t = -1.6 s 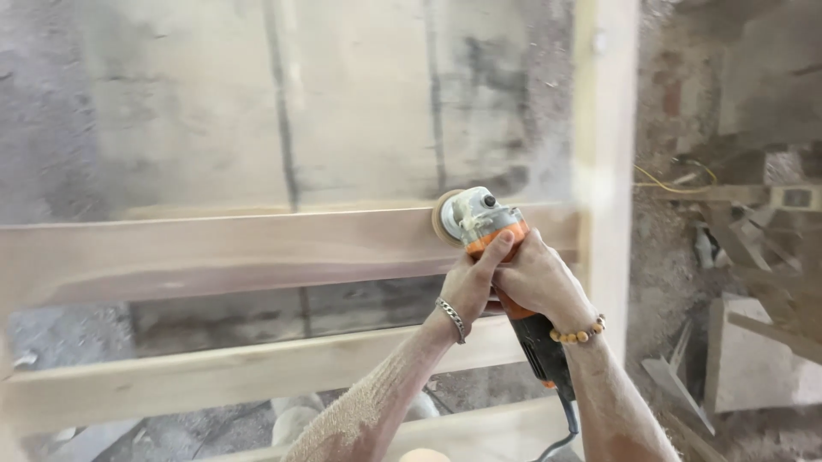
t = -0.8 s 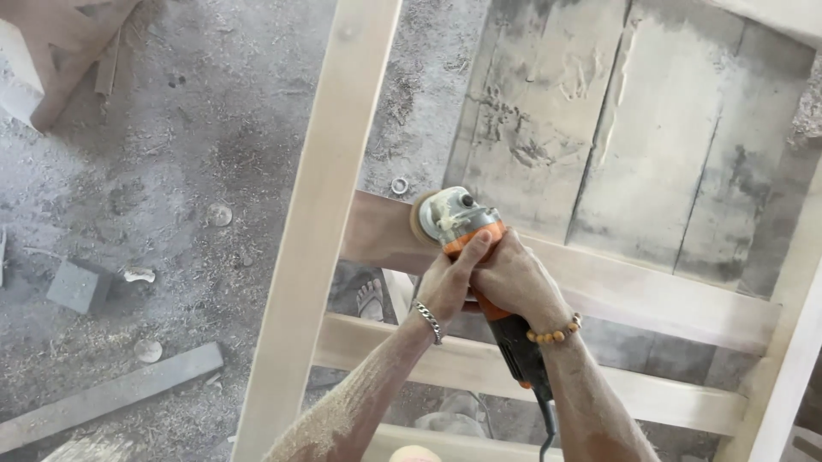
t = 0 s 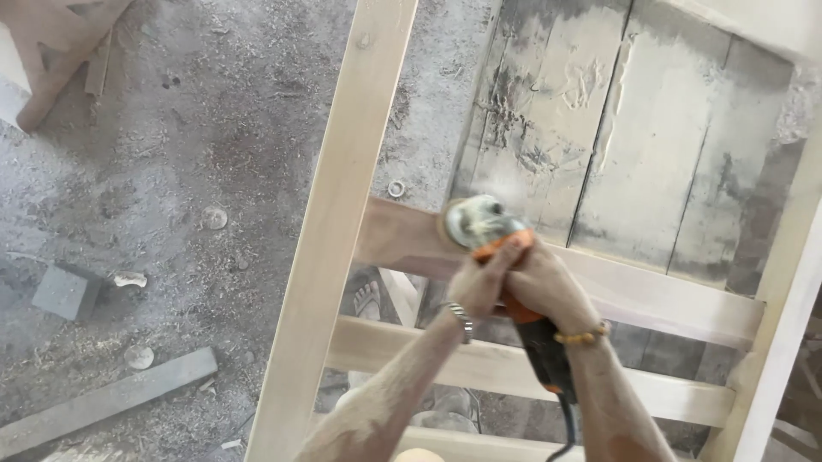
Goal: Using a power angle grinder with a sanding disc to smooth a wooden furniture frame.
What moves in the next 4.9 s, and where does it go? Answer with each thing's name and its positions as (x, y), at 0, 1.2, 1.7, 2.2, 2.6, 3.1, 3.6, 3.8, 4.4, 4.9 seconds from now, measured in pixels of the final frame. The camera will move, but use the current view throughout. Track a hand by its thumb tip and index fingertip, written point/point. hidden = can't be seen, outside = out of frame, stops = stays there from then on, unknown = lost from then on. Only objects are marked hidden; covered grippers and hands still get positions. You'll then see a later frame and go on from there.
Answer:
orange and black corded angle grinder: (507, 267) outside outside outside outside (783, 391) outside (744, 419) (785, 360) (748, 445)
left hand: (517, 244)/(509, 253) (643, 443)/(618, 405) outside outside (680, 433)/(677, 431) (808, 417)/(764, 376) outside/(742, 447) (751, 433)/(731, 411) (821, 390)/(764, 349) outside/(752, 428)
right hand: (493, 261)/(498, 247) outside/(734, 442) outside outside outside (789, 411)/(781, 374) (746, 455)/(738, 446) (755, 448)/(743, 425) (770, 357)/(763, 341) (766, 418)/(753, 401)

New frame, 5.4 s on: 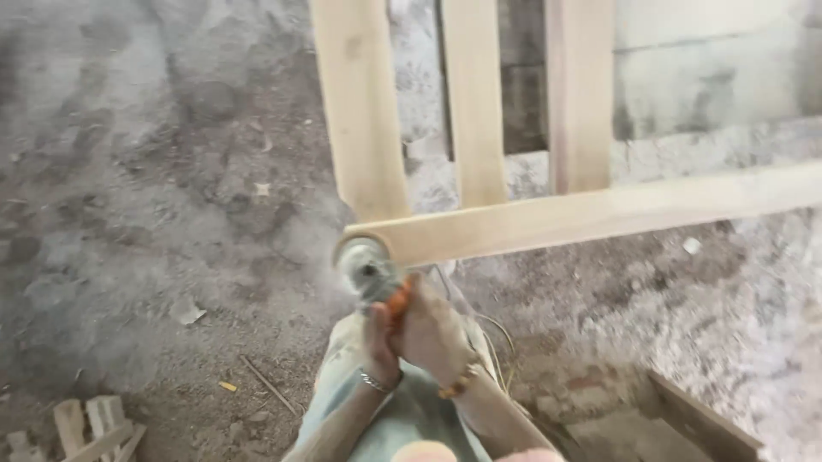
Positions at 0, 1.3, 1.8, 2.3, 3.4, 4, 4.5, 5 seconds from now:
orange and black corded angle grinder: (389, 299) (611, 264) (615, 258) (799, 225) outside outside outside outside
left hand: (382, 306)/(399, 289) (603, 269)/(608, 258) (607, 268)/(603, 262) (809, 225)/(780, 221) (818, 228)/(792, 233) outside outside outside
right hand: (396, 307)/(412, 278) (641, 251)/(622, 257) (636, 262)/(654, 245) (783, 234)/(813, 225) outside outside outside outside

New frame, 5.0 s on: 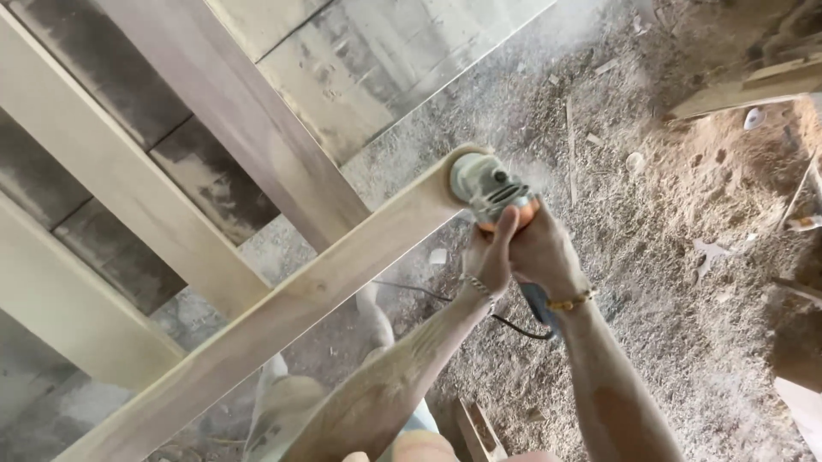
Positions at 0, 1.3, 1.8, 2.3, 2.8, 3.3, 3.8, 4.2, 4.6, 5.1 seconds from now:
orange and black corded angle grinder: (507, 216) (360, 323) (146, 452) outside outside outside outside outside outside (336, 359)
left hand: (496, 223)/(498, 219) (343, 334)/(364, 307) outside/(164, 420) outside outside outside outside outside outside/(208, 437) (326, 384)/(341, 343)
right hand: (479, 235)/(488, 229) (351, 344)/(364, 308) outside/(153, 435) outside outside outside outside outside outside (312, 383)/(338, 346)

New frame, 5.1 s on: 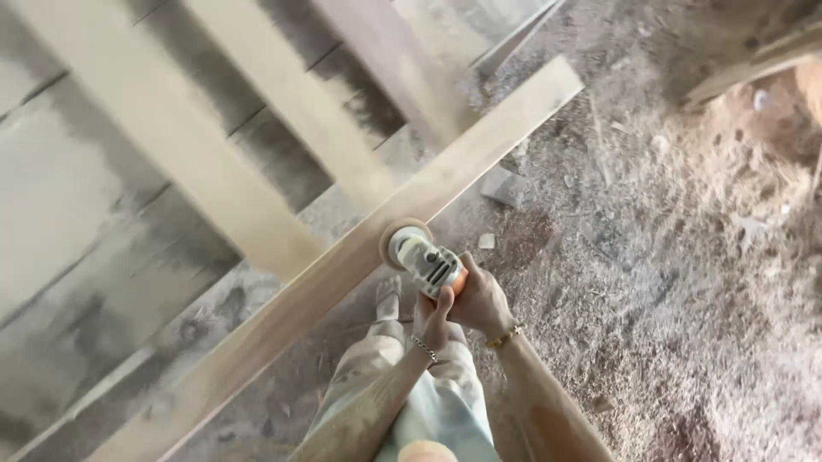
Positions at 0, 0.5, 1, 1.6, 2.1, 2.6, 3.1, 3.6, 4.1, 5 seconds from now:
orange and black corded angle grinder: (447, 278) (560, 182) (592, 139) (601, 78) (498, 157) (349, 286) (186, 417) outside outside (164, 433)
left hand: (444, 297)/(443, 274) (574, 176)/(550, 165) (610, 108)/(587, 133) (584, 47)/(599, 84) (474, 132)/(501, 147) (305, 283)/(355, 263) (119, 437)/(198, 387) outside outside outside
right hand: (430, 299)/(448, 265) (548, 196)/(559, 163) (579, 162)/(592, 148) (586, 107)/(585, 98) (499, 182)/(506, 147) (355, 302)/(350, 258) (203, 439)/(197, 398) outside outside outside/(172, 419)

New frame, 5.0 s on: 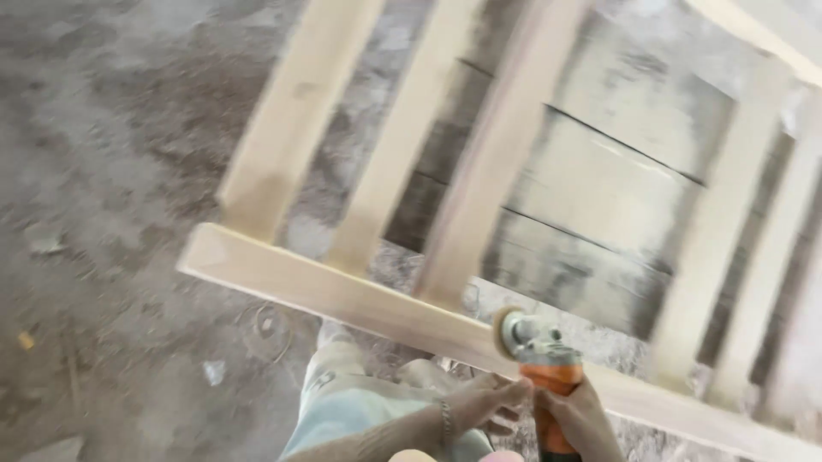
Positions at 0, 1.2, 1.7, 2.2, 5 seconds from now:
orange and black corded angle grinder: (551, 375) hidden hidden outside outside
left hand: (527, 379)/(529, 388) (686, 440)/(668, 434) outside outside unknown

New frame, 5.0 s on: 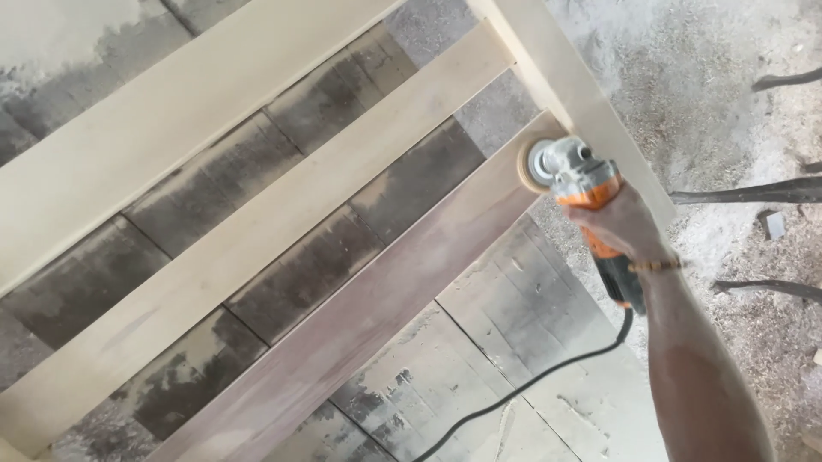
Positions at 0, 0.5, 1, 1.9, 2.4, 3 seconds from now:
orange and black corded angle grinder: (595, 205) (543, 254) (377, 406) (385, 383) outside outside
right hand: (567, 216)/(586, 185) (514, 273)/(522, 223) (371, 422)/(385, 379) (349, 403)/(363, 381) outside/(254, 460) outside/(309, 439)

